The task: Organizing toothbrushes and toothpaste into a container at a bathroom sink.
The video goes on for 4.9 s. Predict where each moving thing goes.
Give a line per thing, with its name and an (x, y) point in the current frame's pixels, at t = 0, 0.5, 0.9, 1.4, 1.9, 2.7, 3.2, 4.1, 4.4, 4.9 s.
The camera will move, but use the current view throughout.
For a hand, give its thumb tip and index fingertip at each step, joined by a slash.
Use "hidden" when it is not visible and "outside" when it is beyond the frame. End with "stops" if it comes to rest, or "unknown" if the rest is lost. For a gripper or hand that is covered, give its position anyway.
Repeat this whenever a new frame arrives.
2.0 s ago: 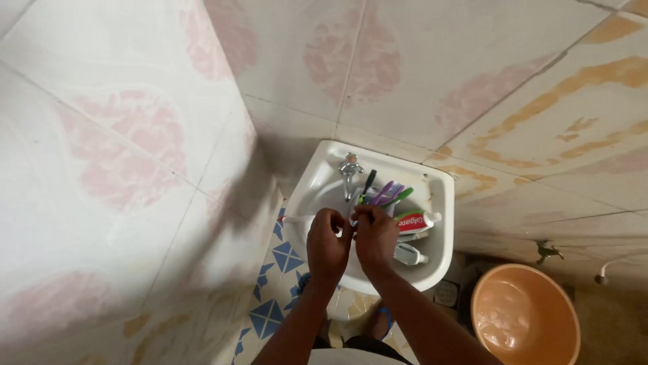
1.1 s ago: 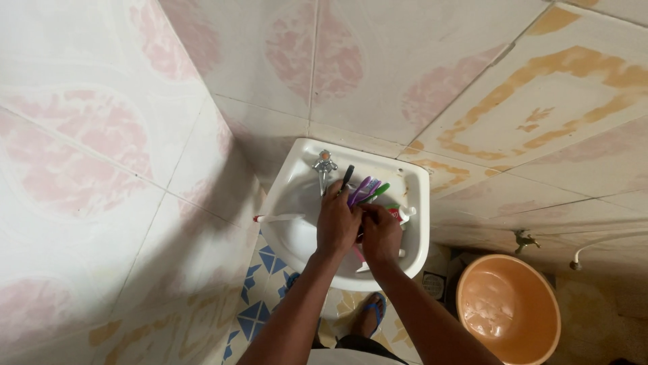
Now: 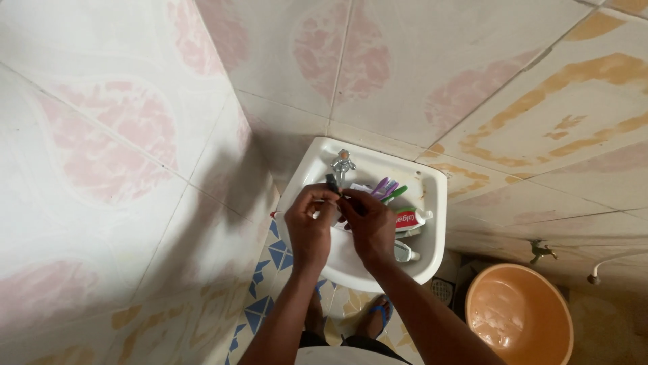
black and green toothbrush: (334, 192) (317, 207) (311, 236) (323, 245) (326, 254) (326, 258) (328, 258) (337, 267) (332, 270) (348, 293)
white toothbrush with red bristles: (278, 215) (278, 215) (278, 215) (278, 215) (278, 215) (278, 215) (278, 215) (306, 219) (307, 219) (324, 251)
left hand: (331, 200)/(336, 196) (322, 212)/(312, 206) (315, 234)/(311, 228) (327, 252)/(327, 242) (319, 258)/(327, 249) (320, 253)/(326, 248) (321, 249)/(326, 245) (289, 210)/(292, 240) (287, 214)/(284, 227) (318, 246)/(307, 254)
right hand: (340, 203)/(342, 191) (324, 215)/(323, 207) (326, 242)/(322, 230) (331, 245)/(328, 236) (331, 257)/(328, 249) (339, 262)/(340, 245) (357, 270)/(352, 252) (342, 245)/(339, 239) (341, 242)/(338, 233) (365, 242)/(357, 235)

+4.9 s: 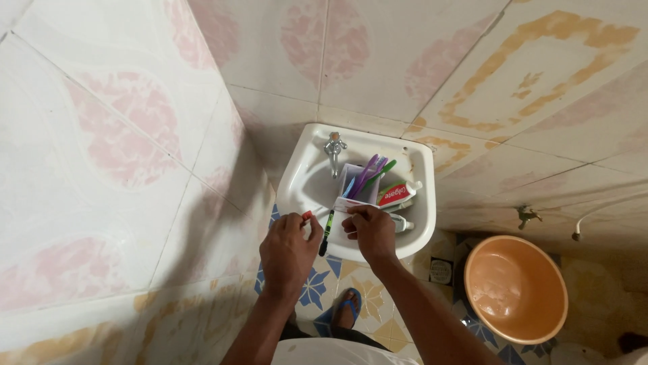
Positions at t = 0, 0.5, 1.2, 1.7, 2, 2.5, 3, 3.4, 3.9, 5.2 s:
white toothbrush with red bristles: (317, 212) (332, 221) (349, 231) (347, 229) (353, 240) stops
purple toothbrush: (363, 175) (363, 175) (363, 175) (363, 175) (363, 175) (363, 175) (370, 173) (371, 179) (368, 183) (361, 236)
left hand: (313, 220)/(303, 228) (349, 249)/(341, 249) (331, 230)/(327, 235) (325, 231)/(324, 226) (326, 229)/(325, 225) (357, 206)/(357, 193) (376, 201)/(374, 187) (372, 195)/(375, 180) (358, 187)/(373, 176) (343, 219)/(346, 218)
right hand: (356, 216)/(349, 211) (358, 234)/(350, 238) (353, 232)/(349, 238) (350, 233)/(344, 240) (354, 232)/(350, 238) (368, 218)/(359, 202) (365, 221)/(359, 215) (362, 220)/(361, 206) (393, 193)/(379, 185) (372, 237)/(366, 240)

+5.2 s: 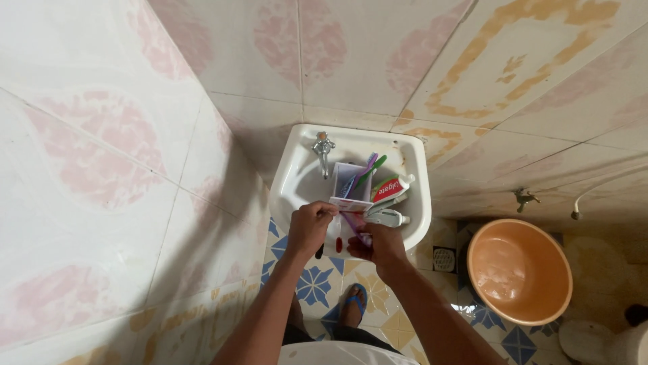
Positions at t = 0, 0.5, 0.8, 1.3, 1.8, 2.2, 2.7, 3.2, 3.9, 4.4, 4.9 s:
purple toothbrush: (352, 227) (347, 230) (347, 233) (343, 235) stops
purple toothbrush with blue bristles: (362, 173) (362, 173) (362, 173) (362, 173) (362, 173) (362, 173) (372, 162) (367, 164) (365, 185) (373, 214) (375, 220)
left hand: (333, 211)/(336, 210) (327, 215)/(331, 213) (325, 215)/(330, 213) (325, 215)/(329, 214) (334, 209)/(335, 208) (357, 198)/(358, 185) (372, 192)/(369, 173) (366, 200)/(366, 170) (352, 201)/(366, 190) (333, 204)/(347, 200) (327, 207)/(340, 205)
right hand: (364, 227)/(359, 230) (354, 238)/(349, 238) (352, 236)/(345, 237) (355, 234)/(344, 231) (356, 233)/(350, 231) (362, 214)/(353, 217) (372, 209)/(363, 210) (372, 212)/(363, 211) (372, 193)/(360, 184) (386, 205)/(368, 207) (388, 213)/(373, 219)

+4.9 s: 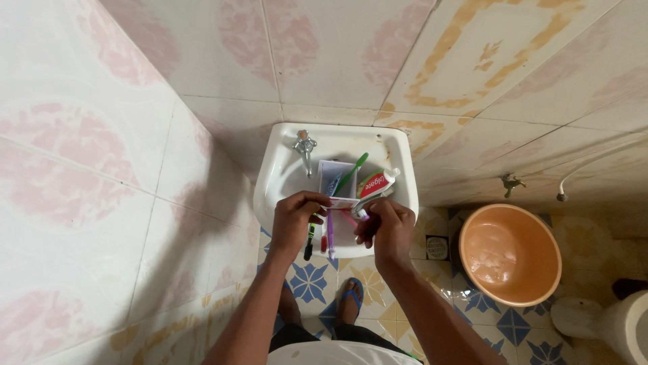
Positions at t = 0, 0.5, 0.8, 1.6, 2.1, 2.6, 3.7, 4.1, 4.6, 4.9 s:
purple toothbrush with blue bristles: (361, 215) (351, 223) (345, 230) (339, 230) (339, 234) (334, 236) stops
green toothbrush: (350, 174) (350, 174) (350, 174) (350, 174) (350, 174) (350, 174) (363, 165) (362, 168) (349, 168) (334, 162)
left hand: (315, 203)/(329, 200) (335, 207)/(349, 204) (334, 216)/(347, 209) (316, 213)/(321, 212) (311, 215)/(318, 213) (315, 214)/(323, 212) (356, 185)/(357, 170) (355, 190)/(356, 176) (346, 171)/(348, 166) (333, 159)/(334, 155)
right hand: (377, 206)/(362, 212) (357, 212)/(346, 215) (351, 220)/(347, 217) (350, 231)/(343, 229) (346, 238)/(350, 226) (346, 237)/(351, 223) (381, 218)/(373, 209) (381, 218)/(373, 210) (374, 211)/(366, 203) (366, 209)/(358, 200)

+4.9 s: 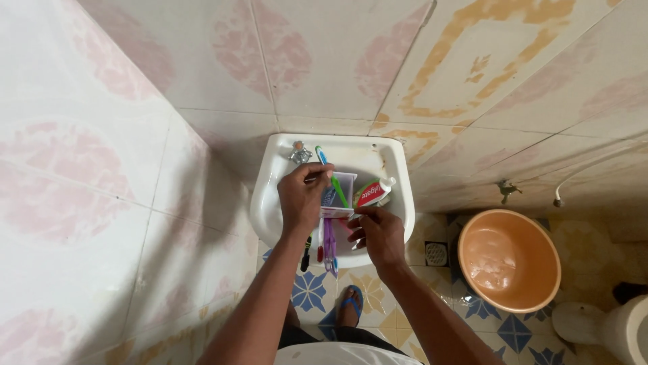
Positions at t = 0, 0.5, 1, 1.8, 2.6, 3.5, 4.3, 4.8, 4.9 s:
green toothbrush: (332, 177) (341, 185) (352, 194) (359, 199) (348, 242) (343, 241) stops
left hand: (331, 172)/(332, 167) (338, 178)/(341, 173) (354, 200)/(350, 189) (347, 205)/(351, 197) (326, 216)/(329, 215) (324, 217)/(329, 216) (338, 203)/(335, 202) (360, 201)/(332, 220) (360, 199)/(334, 218)
right hand: (364, 219)/(356, 210) (355, 209)/(352, 198) (348, 215)/(343, 214) (354, 206)/(348, 202) (357, 246)/(339, 229) (348, 241)/(339, 246) (358, 224)/(353, 229) (367, 216)/(359, 224) (367, 217)/(360, 222)

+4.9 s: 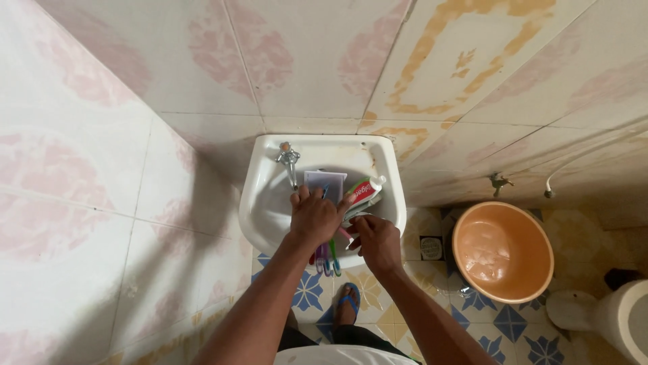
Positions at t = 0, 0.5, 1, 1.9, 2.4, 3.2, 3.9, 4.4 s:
blue Sta-Soft sachet: (324, 192) (319, 184) (310, 186) (328, 178) (334, 176) (338, 178) (319, 184) (297, 179)
left hand: (350, 199)/(326, 219) (313, 190)/(313, 185) (304, 190)/(287, 156) (321, 186)/(318, 184) (327, 179)/(325, 174) (312, 177)/(324, 181) (300, 167)/(315, 177) (286, 181)/(288, 185)
right hand: (358, 217)/(352, 223) (361, 203)/(350, 211) (329, 196)/(327, 189) (340, 185)/(339, 179) (339, 180)/(338, 171) (343, 188)/(344, 177) (341, 183)/(337, 182) (351, 186)/(344, 181)

